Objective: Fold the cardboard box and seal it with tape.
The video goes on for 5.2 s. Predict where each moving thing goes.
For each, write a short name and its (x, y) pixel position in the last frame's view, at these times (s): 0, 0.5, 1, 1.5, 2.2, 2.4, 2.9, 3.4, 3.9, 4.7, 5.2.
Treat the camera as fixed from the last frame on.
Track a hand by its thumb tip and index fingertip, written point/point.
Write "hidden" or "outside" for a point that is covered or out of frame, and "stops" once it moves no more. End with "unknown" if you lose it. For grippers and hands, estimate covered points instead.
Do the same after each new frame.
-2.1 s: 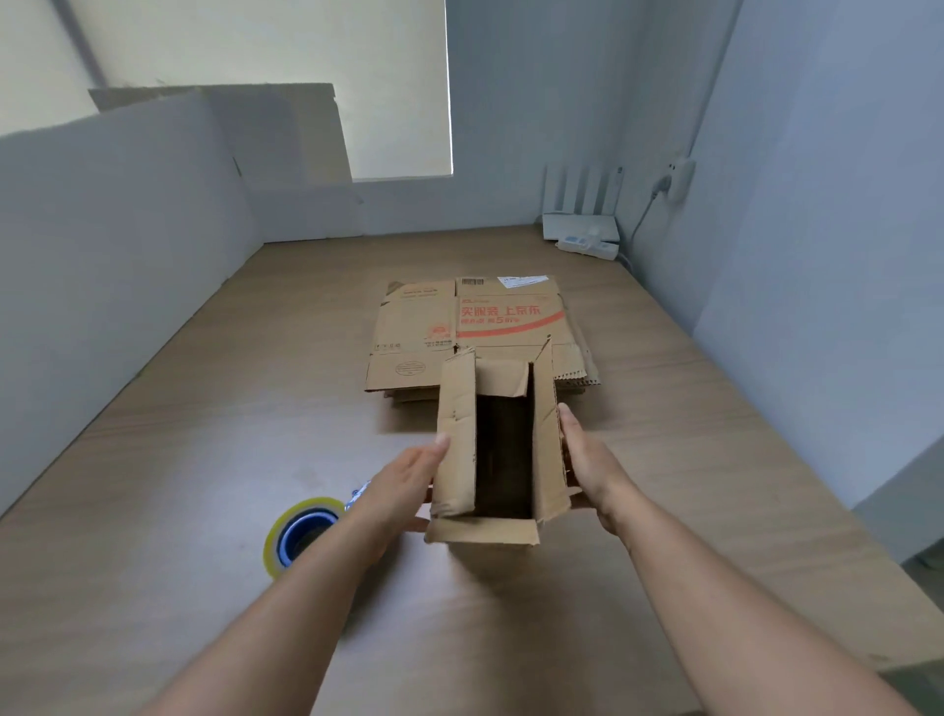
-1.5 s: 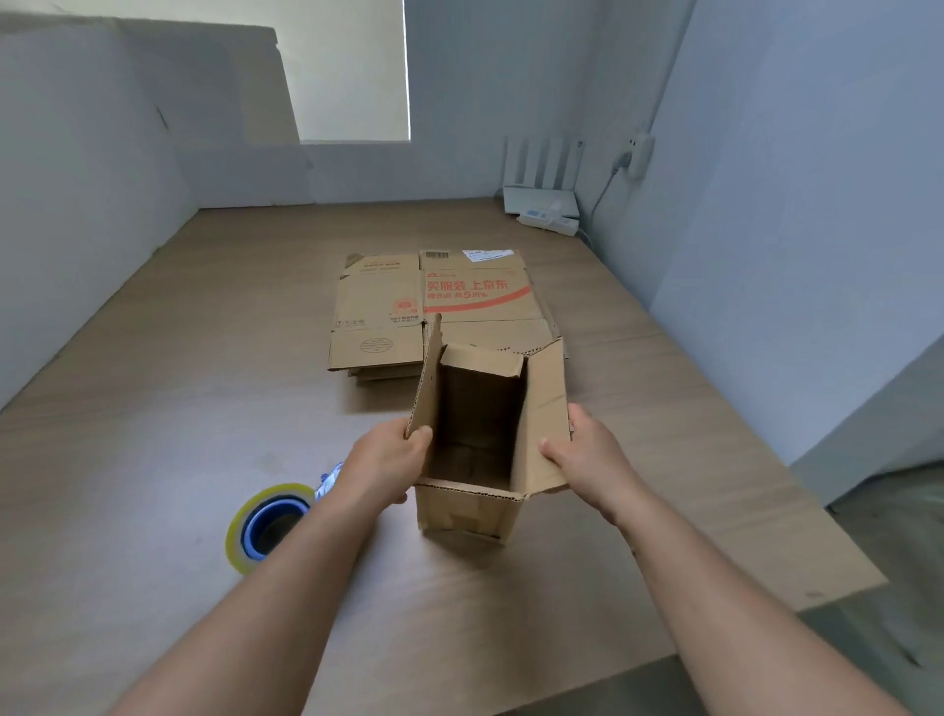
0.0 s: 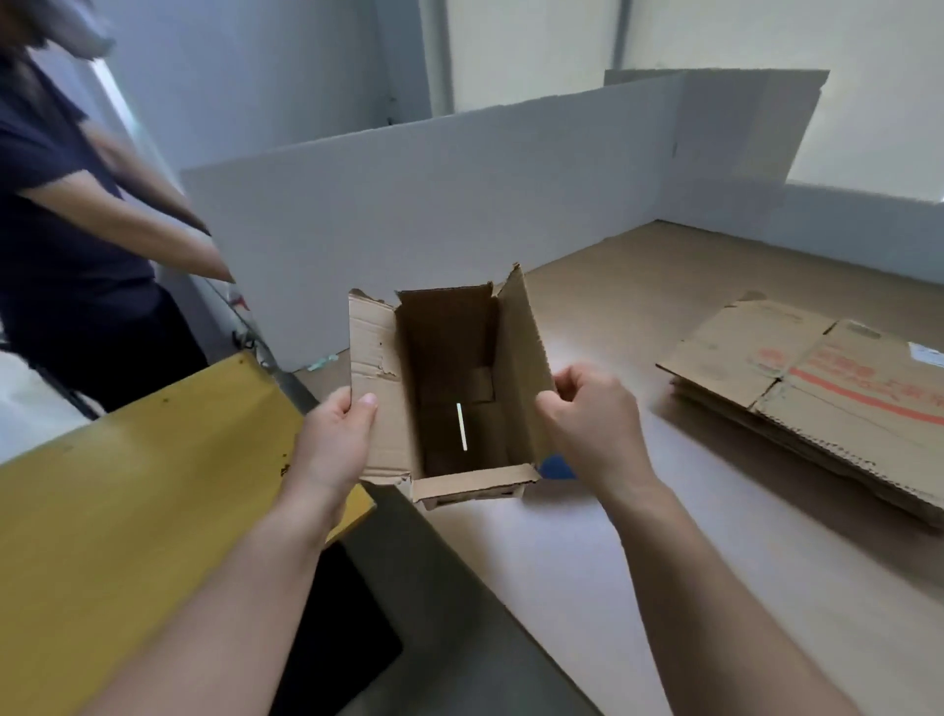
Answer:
small narrow cardboard box: (450, 396) (244, 421) (182, 363) (218, 344) (226, 348) (226, 348) (226, 348) hidden hidden hidden hidden
cardboard box with red print: (826, 384) (826, 384) (826, 384) (826, 384) (826, 384) (826, 384) (826, 384) (826, 384) (826, 384) (868, 353) (858, 418)
left hand: (368, 390)/(384, 404) (157, 442)/(171, 451) (103, 369)/(115, 380) (170, 332)/(173, 342) (153, 324)/(134, 314) (205, 341)/(197, 332) (473, 386)/(464, 370) (708, 433)/(687, 390) (724, 408)/(700, 345) (793, 373)/(773, 305) (754, 423)/(752, 359)
right hand: (546, 391)/(545, 400) (285, 376)/(285, 393) (199, 324)/(198, 331) (235, 318)/(232, 300) (246, 312)/(252, 304) (284, 327)/(287, 323) (541, 404)/(544, 394) (827, 487)/(837, 470) (858, 473)/outside outside outside

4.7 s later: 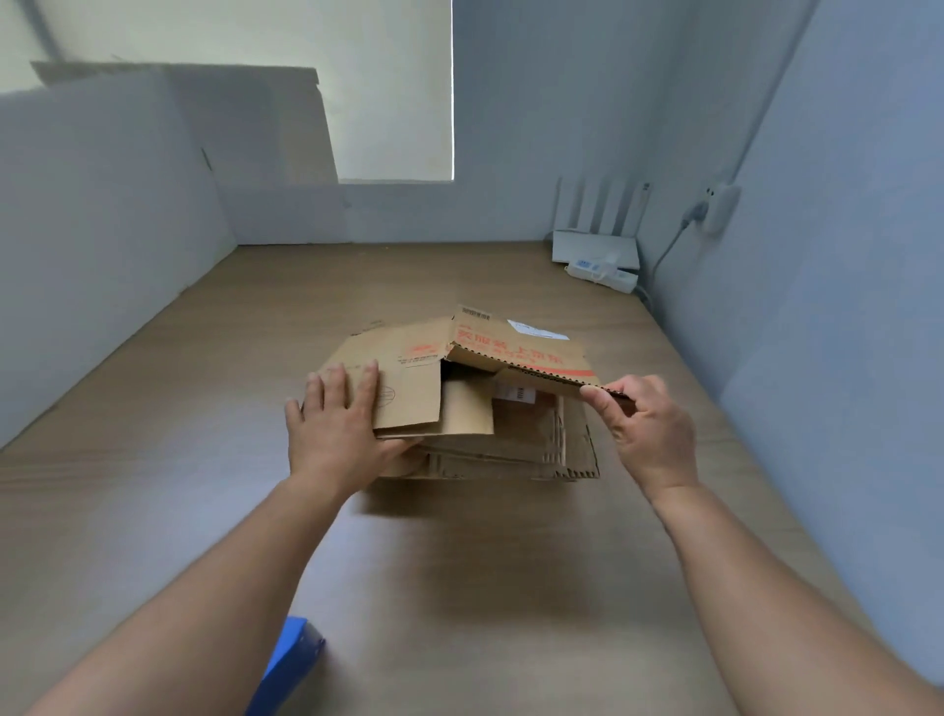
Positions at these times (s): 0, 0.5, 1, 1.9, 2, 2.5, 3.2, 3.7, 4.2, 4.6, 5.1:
cardboard box with red print: (465, 372) (490, 460) (558, 509) (428, 664) (423, 687) (433, 581) (434, 567) (482, 570) (463, 570) (467, 577) (464, 583)
blue tape dispenser: (288, 661) (288, 661) (288, 661) (288, 661) (288, 661) (288, 661) (288, 661) (288, 661) (288, 661) (288, 661) (192, 696)
left hand: (421, 429)/(369, 356) (414, 521)/(377, 442) (415, 458)/(387, 479) (271, 503)/(283, 517) (211, 568)/(351, 604) (347, 585)/(292, 499) (303, 488)/(327, 502) (369, 511)/(377, 521) (362, 508)/(343, 465) (403, 558)/(381, 502) outside
right hand: (583, 388)/(599, 399) (630, 435)/(673, 481) (714, 432)/(831, 391) (587, 539)/(539, 540) (581, 608)/(533, 559) (512, 523)/(578, 400) (541, 506)/(529, 489) (581, 546)/(571, 518) (561, 521)/(548, 481) (517, 549)/(524, 494) (524, 551)/(527, 500)

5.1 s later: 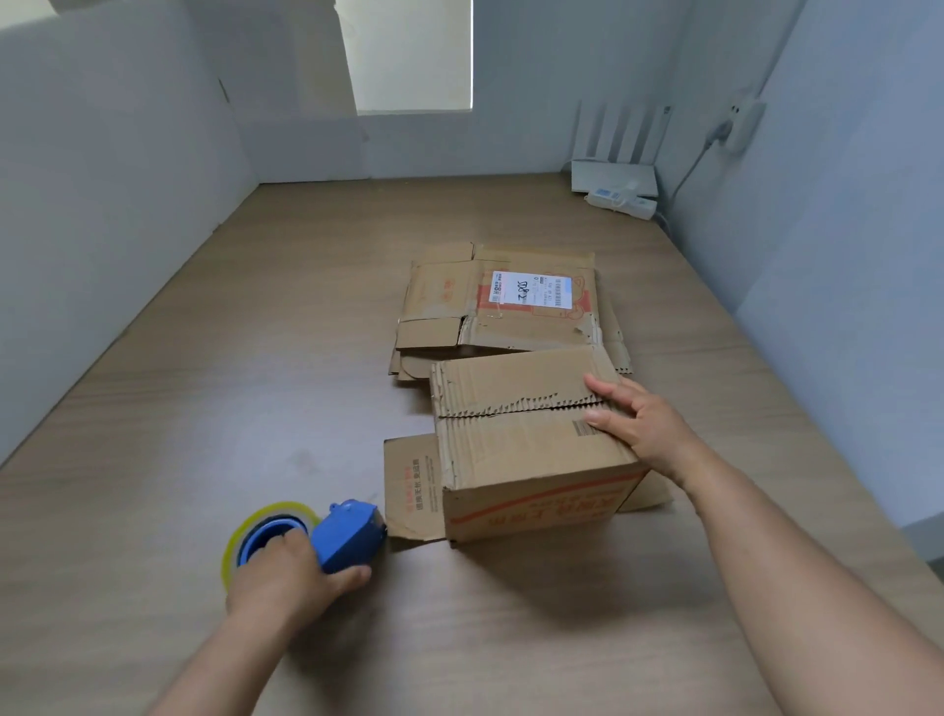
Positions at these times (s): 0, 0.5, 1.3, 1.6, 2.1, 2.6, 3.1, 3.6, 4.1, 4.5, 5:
cardboard box with red print: (531, 446) (532, 446) (561, 463) (561, 463) (561, 463) (561, 463) (568, 470) (555, 471) (510, 445) (504, 446) (514, 448)
blue tape dispenser: (305, 546) (354, 418) (550, 399) (549, 397) (476, 394) (509, 408) (501, 417) (496, 393) (321, 436) (303, 475) (306, 436)
left hand: (365, 562)/(303, 558) (375, 419)/(343, 421) (554, 422)/(518, 389) (562, 418)/(525, 389) (523, 378)/(459, 391) (561, 403)/(507, 395) (562, 405)/(502, 402) (573, 391)/(505, 383) (355, 421)/(331, 450) (341, 457)/(311, 487) (338, 441)/(313, 446)
right hand: (582, 417)/(580, 380) (582, 415)/(581, 378) (600, 381)/(603, 369) (596, 375)/(604, 385) (630, 376)/(629, 386) (644, 406)/(649, 413) (632, 406)/(648, 427) (619, 387)/(637, 420) stops

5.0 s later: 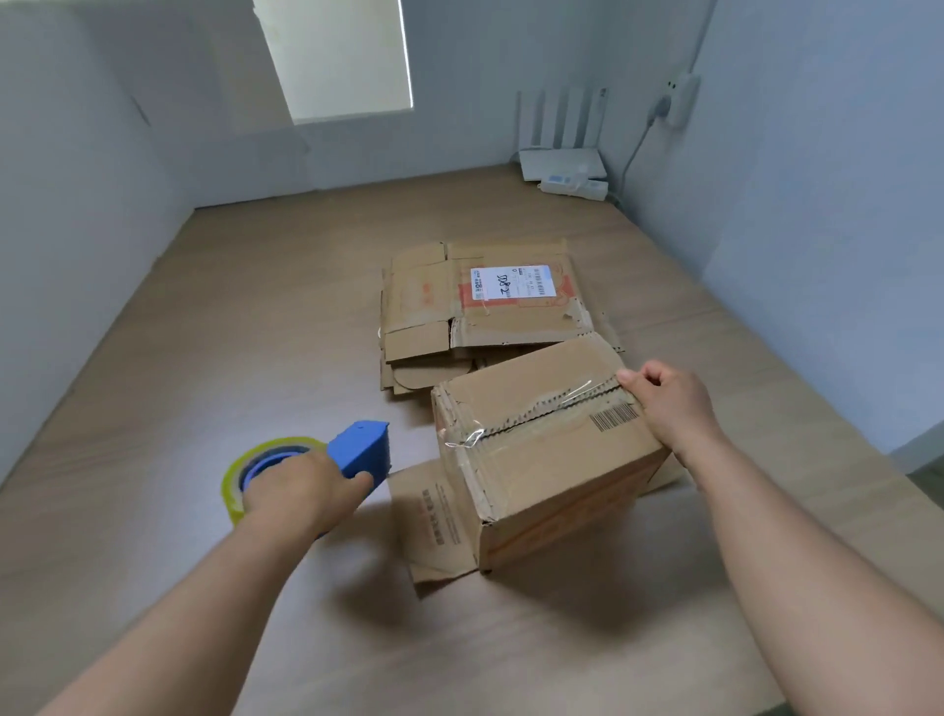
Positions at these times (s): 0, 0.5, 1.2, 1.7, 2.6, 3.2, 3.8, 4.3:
cardboard box with red print: (546, 446) (556, 447) (562, 445) (559, 441) (556, 463) (633, 482) (641, 492) (578, 483)
blue tape dispenser: (307, 469) (317, 522) stops
left hand: (348, 469)/(321, 480) (396, 449)/(371, 443) (445, 453)/(429, 469) (511, 398)/(430, 434) (496, 480)/(432, 477) (631, 565)/(550, 437) (639, 545)/(575, 455) (588, 521)/(525, 434)
right hand: (620, 372)/(645, 401) (622, 370)/(643, 401) (621, 368)/(634, 396) (539, 386)/(607, 360) (561, 410)/(613, 360) (589, 422)/(589, 358) (650, 548)/(635, 469) (594, 509)/(577, 451)

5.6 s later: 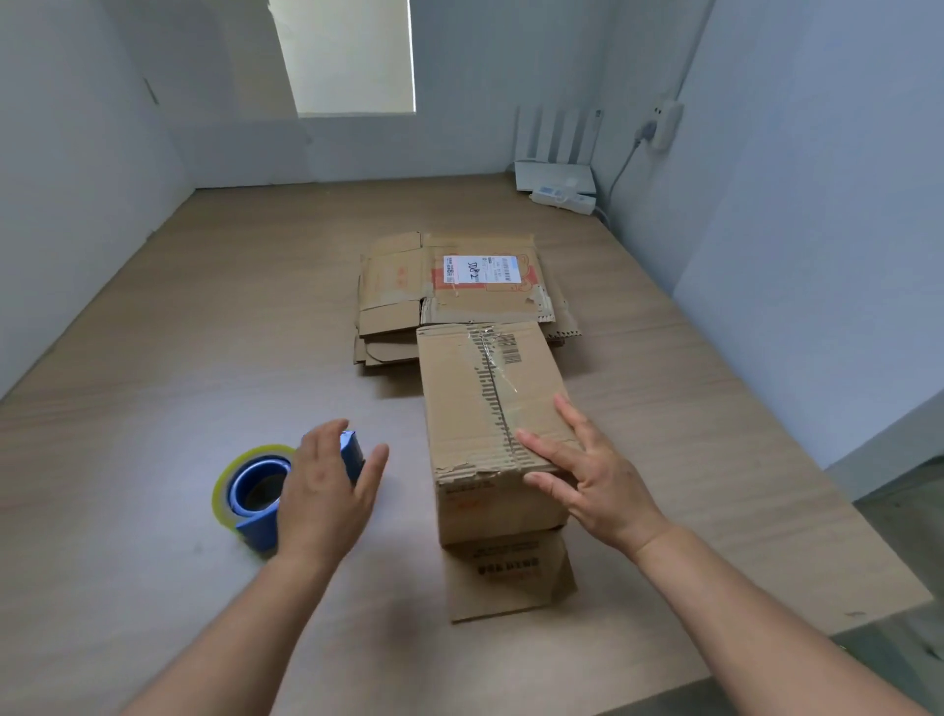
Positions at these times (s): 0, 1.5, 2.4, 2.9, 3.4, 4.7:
cardboard box with red print: (496, 443) (505, 442) (505, 442) (505, 442) (505, 442) (530, 435)
blue tape dispenser: (273, 492) (474, 469) (292, 506) (332, 491) (368, 502) (433, 526)
left hand: (381, 452)/(340, 430) (475, 546)/(462, 467) (312, 493)/(296, 495) (375, 472)/(330, 498) (403, 489)/(368, 512) (451, 479)/(410, 478)
right hand: (527, 476)/(526, 419) (524, 420)/(498, 397) (611, 426)/(621, 446) (606, 454)/(608, 473) (613, 444)/(620, 450) (596, 412)/(633, 424)

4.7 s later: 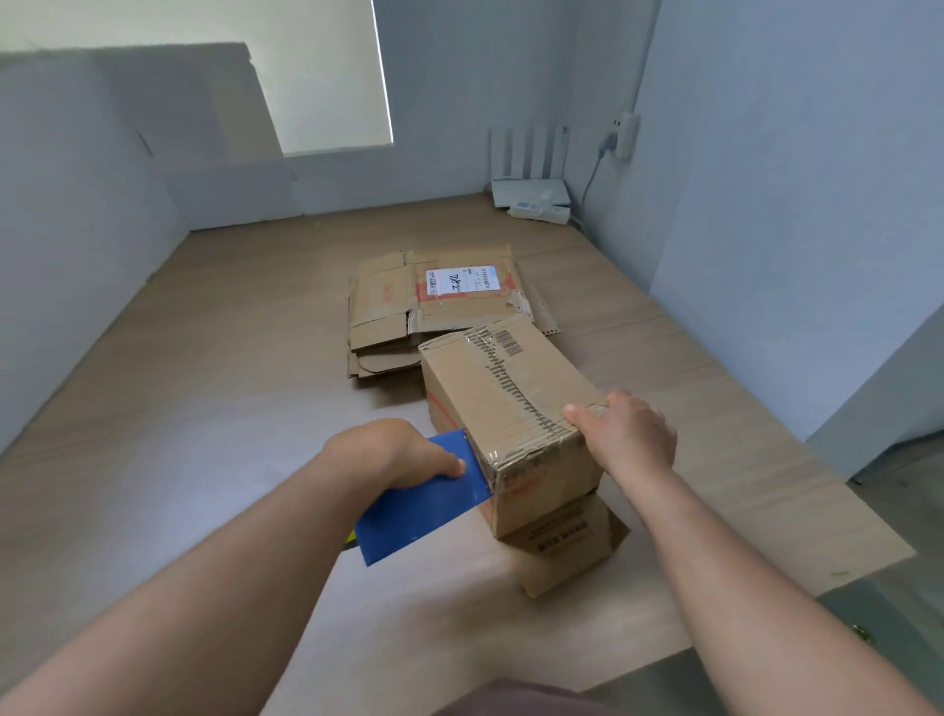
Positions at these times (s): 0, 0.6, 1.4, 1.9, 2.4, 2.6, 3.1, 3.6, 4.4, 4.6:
cardboard box with red print: (513, 425) (488, 424) (486, 424) (488, 425) (486, 428) (485, 427) (483, 423) (482, 423) (551, 473) (559, 430)
blue tape dispenser: (417, 499) (327, 518) (347, 528) stops
left hand: (440, 469)/(402, 471) (355, 519)/(327, 520) (470, 430)/(416, 389) (444, 457)/(440, 397) (437, 476)/(444, 398) (447, 466)/(438, 398) (425, 469)/(429, 404) (438, 469)/(424, 441) (488, 409)/(430, 379) (492, 407)/(443, 393)
right hand: (571, 398)/(609, 408) (544, 404)/(570, 416) (513, 418)/(541, 376) (548, 434)/(519, 388) (551, 441)/(519, 391) (565, 456)/(541, 406) (549, 451)/(534, 404) (545, 454)/(532, 404) (613, 450)/(591, 385) (629, 367)/(663, 319)

